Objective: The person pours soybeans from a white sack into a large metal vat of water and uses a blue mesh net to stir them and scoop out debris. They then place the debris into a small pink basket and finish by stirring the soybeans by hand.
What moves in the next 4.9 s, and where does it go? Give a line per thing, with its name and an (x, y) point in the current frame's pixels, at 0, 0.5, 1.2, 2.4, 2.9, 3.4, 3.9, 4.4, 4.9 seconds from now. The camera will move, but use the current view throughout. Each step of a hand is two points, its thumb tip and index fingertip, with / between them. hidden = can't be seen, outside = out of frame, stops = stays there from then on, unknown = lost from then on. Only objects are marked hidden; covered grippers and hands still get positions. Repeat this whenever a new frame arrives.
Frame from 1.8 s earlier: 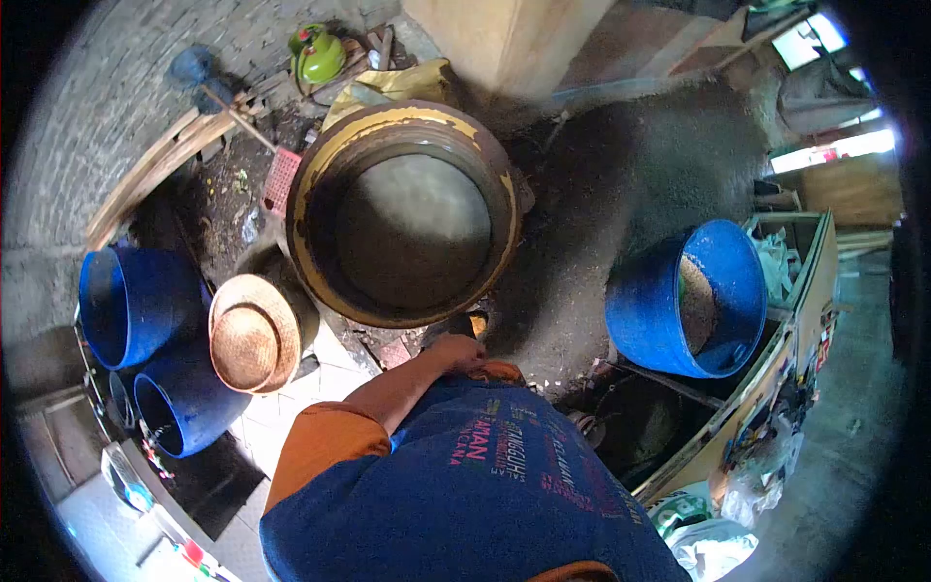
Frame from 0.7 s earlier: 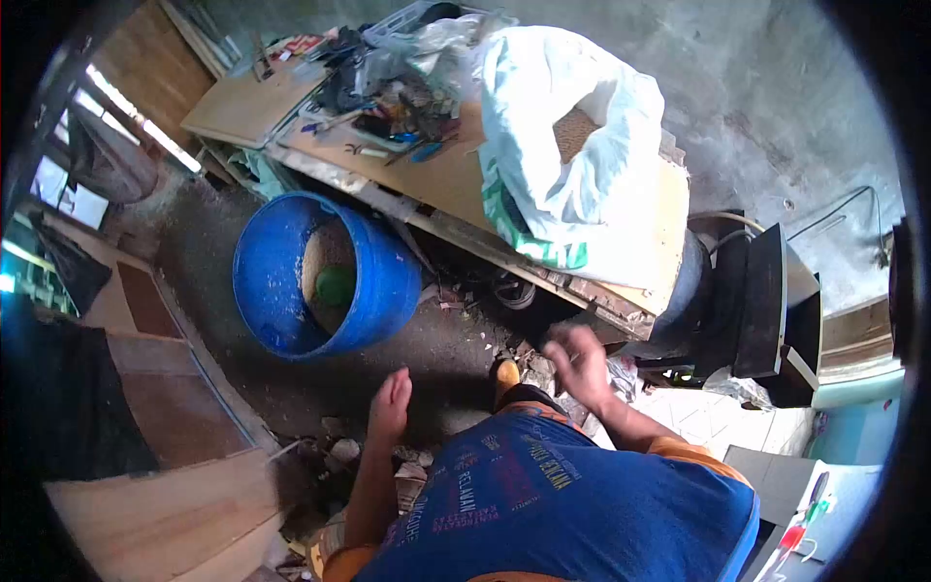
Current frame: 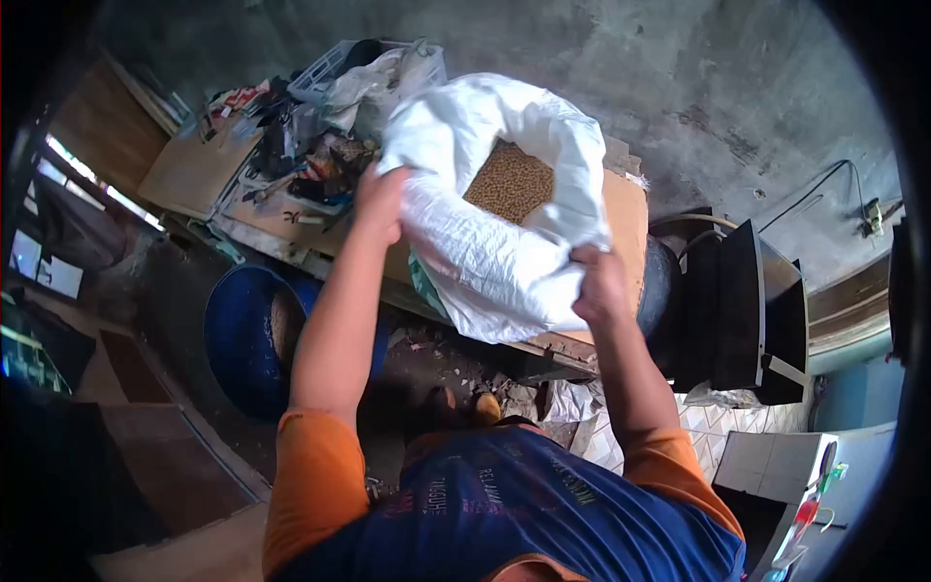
white woven soybean sack with green logo: (495, 208) (402, 140) (445, 120) (421, 164) (475, 127) (562, 186) (619, 331) hidden hidden
left hand: (410, 165)/(399, 154) (382, 169)/(373, 129) (351, 139)/(371, 129) (399, 220)/(415, 226) unknown
right hand: (576, 258)/(571, 226) (601, 241)/(607, 228) (668, 228)/(658, 208) (469, 188)/(467, 168) (461, 187)/(479, 158) (454, 177)/(475, 141) (423, 272)/(472, 209) outside outside

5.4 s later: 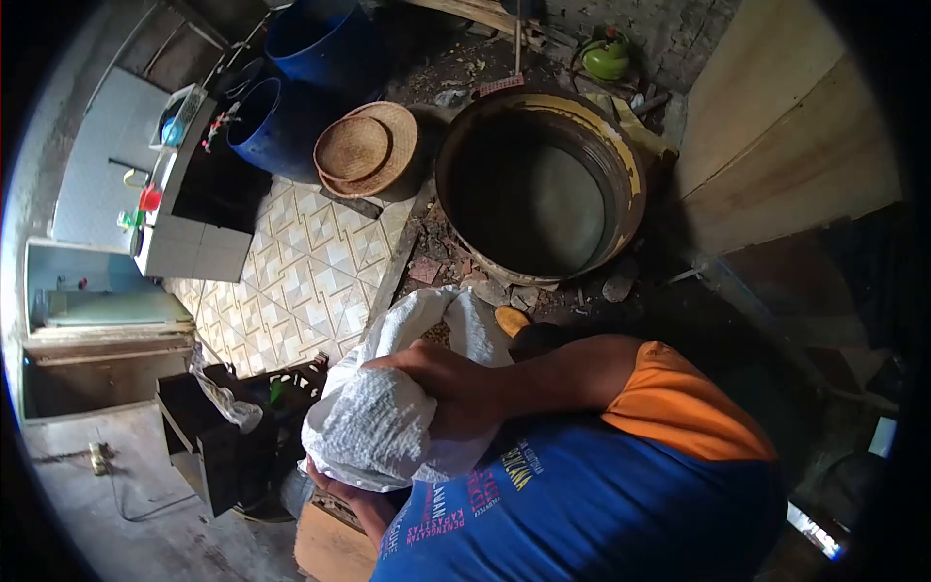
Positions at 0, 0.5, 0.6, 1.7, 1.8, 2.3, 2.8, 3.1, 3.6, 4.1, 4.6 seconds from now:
white woven soybean sack with green logo: (404, 390) (430, 285) (433, 278) (466, 228) (466, 226) (464, 235) stops
right hand: (389, 438)/(349, 385) (442, 228)/(429, 203) (447, 210)/(435, 189) (457, 191)/(463, 168) (456, 191)/(463, 169) (462, 204)/(456, 179) (467, 210)/(461, 182) stops

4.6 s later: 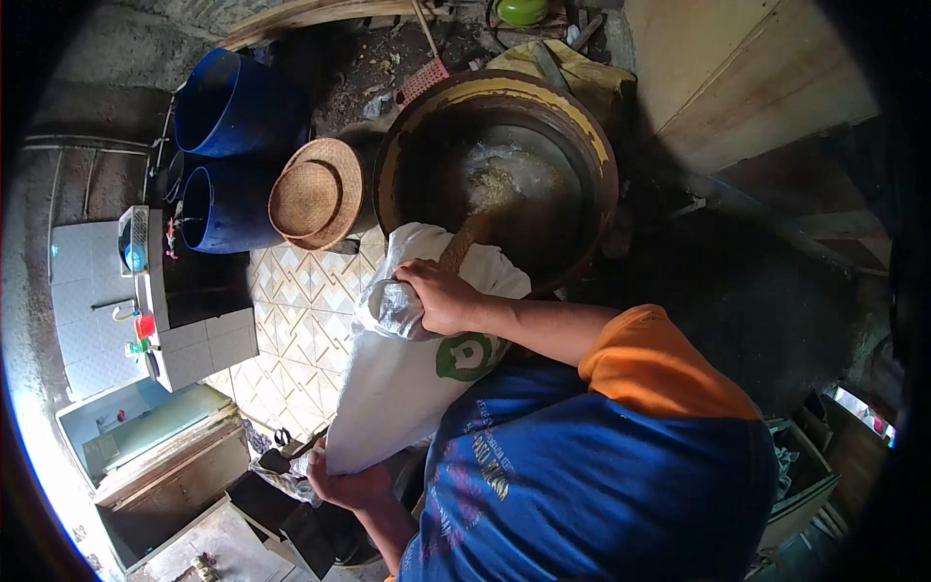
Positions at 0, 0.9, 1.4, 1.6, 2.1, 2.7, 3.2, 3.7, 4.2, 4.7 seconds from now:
white woven soybean sack with green logo: (413, 354) (412, 348) (410, 348) (410, 347) (406, 348) (397, 345) (396, 343) stops
left hand: (309, 455)/(326, 440) (301, 450)/(313, 415) (288, 440)/(313, 432) (285, 436)/(307, 427) (281, 435)/(298, 416) (266, 432)/(274, 413) (258, 433)/(268, 413) (253, 433)/(263, 416) (250, 432)/(258, 420) (243, 435)/(254, 421)
right hand: (418, 303)/(400, 274) (422, 297)/(405, 266) (427, 294)/(407, 256) (425, 293)/(407, 256) (422, 292)/(408, 256) (412, 285)/(406, 248) (415, 282)/(405, 245) (412, 282)/(407, 248) (410, 282)/(403, 247) (411, 279)/(400, 234)

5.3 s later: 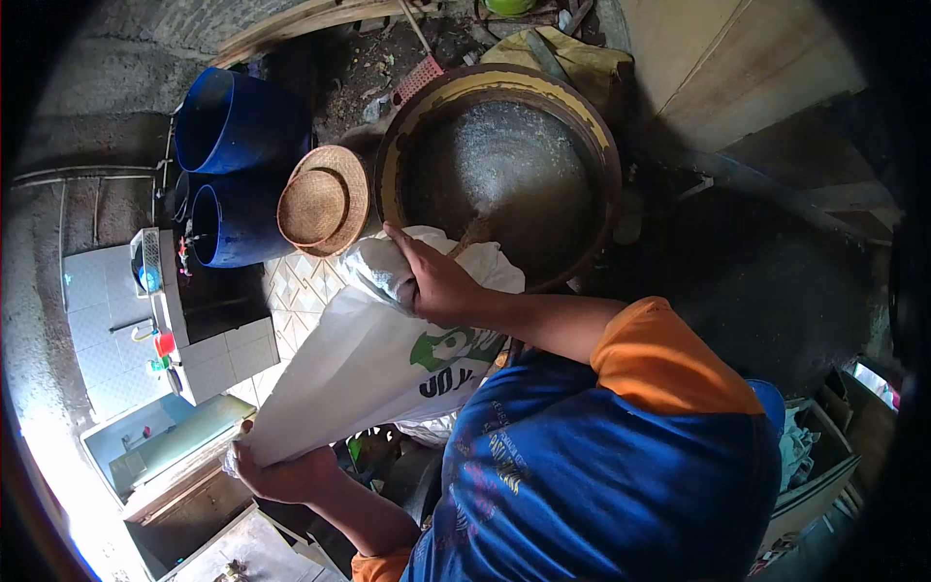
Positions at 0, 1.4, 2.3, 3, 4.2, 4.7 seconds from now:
white woven soybean sack with green logo: (381, 349) (374, 321) (356, 320) (308, 384) (323, 289) (346, 282)
left hand: (235, 446)/(243, 424) (198, 433)/(206, 416) (190, 424)/(200, 387) (308, 384)/(289, 367) (295, 358)/(310, 361) (303, 344)/(317, 340)
right hand: (407, 280)/(394, 220) (324, 400)/(285, 344) (263, 387)/(259, 368) (240, 360)/(228, 357) (206, 165)/(215, 176) (271, 121)/(282, 133)

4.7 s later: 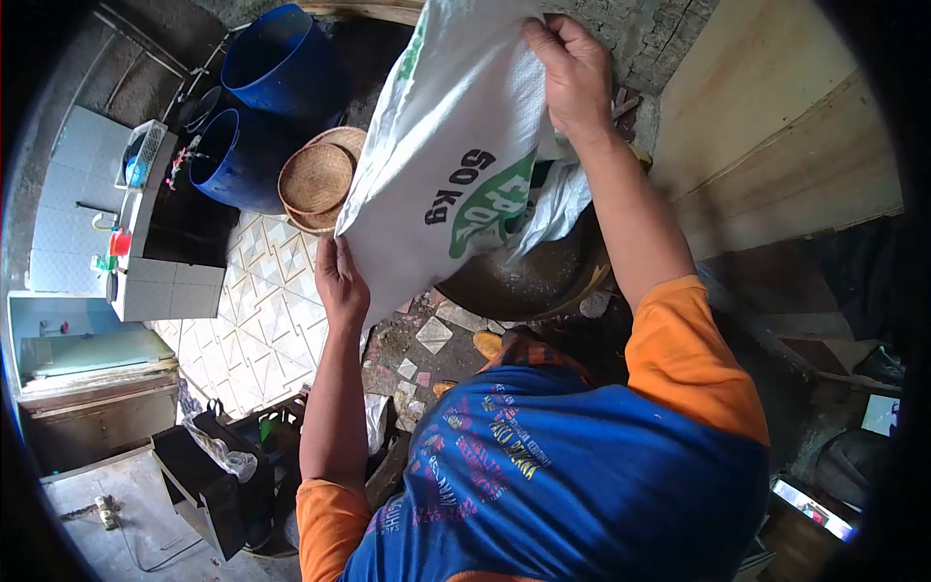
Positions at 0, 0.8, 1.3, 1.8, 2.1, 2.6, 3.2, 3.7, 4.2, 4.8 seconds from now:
white woven soybean sack with green logo: (458, 167) (467, 175) (463, 212) (484, 215) (488, 222) (512, 247) (494, 254) (503, 216) (499, 171) (503, 212)
left hand: (339, 236)/(350, 241) (325, 180)/(333, 168) (313, 164)/(315, 160) (333, 189)/(331, 185) (341, 196)/(340, 188) (384, 230)/(381, 227) (428, 337)/(396, 304) (376, 420)/(370, 415) (391, 418)/(387, 416) (400, 423)/(398, 421)
right hand: (526, 24)/(522, 35) (604, 29)/(593, 34) (642, 36)/(630, 53) (657, 74)/(652, 72) (673, 101)/(668, 108) (671, 139)/(679, 136) (603, 132)/(592, 110) (642, 102)/(640, 88) (626, 91)/(634, 71) (637, 89)/(645, 72)

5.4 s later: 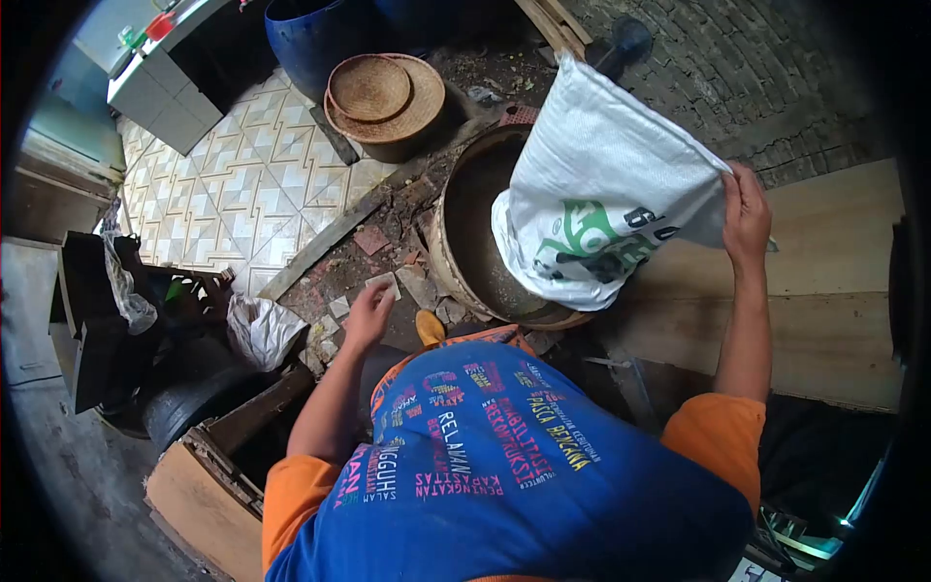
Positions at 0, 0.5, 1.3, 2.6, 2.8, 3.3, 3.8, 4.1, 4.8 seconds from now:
white woven soybean sack with green logo: (604, 196) (658, 191) (614, 185) outside outside outside (181, 529) hidden hidden
left hand: (391, 292)/(388, 279) (570, 191)/(567, 142) (499, 283)/(456, 213) outside outside (215, 546)/(220, 565) unknown
right hand: (730, 171)/(729, 162) (819, 207)/(821, 196) (765, 172)/(760, 153) (226, 200)/(219, 178) (247, 219)/(242, 201) (409, 291)/(414, 279) (447, 325)/(454, 325) (424, 293)/(431, 295) (430, 278)/(431, 290)

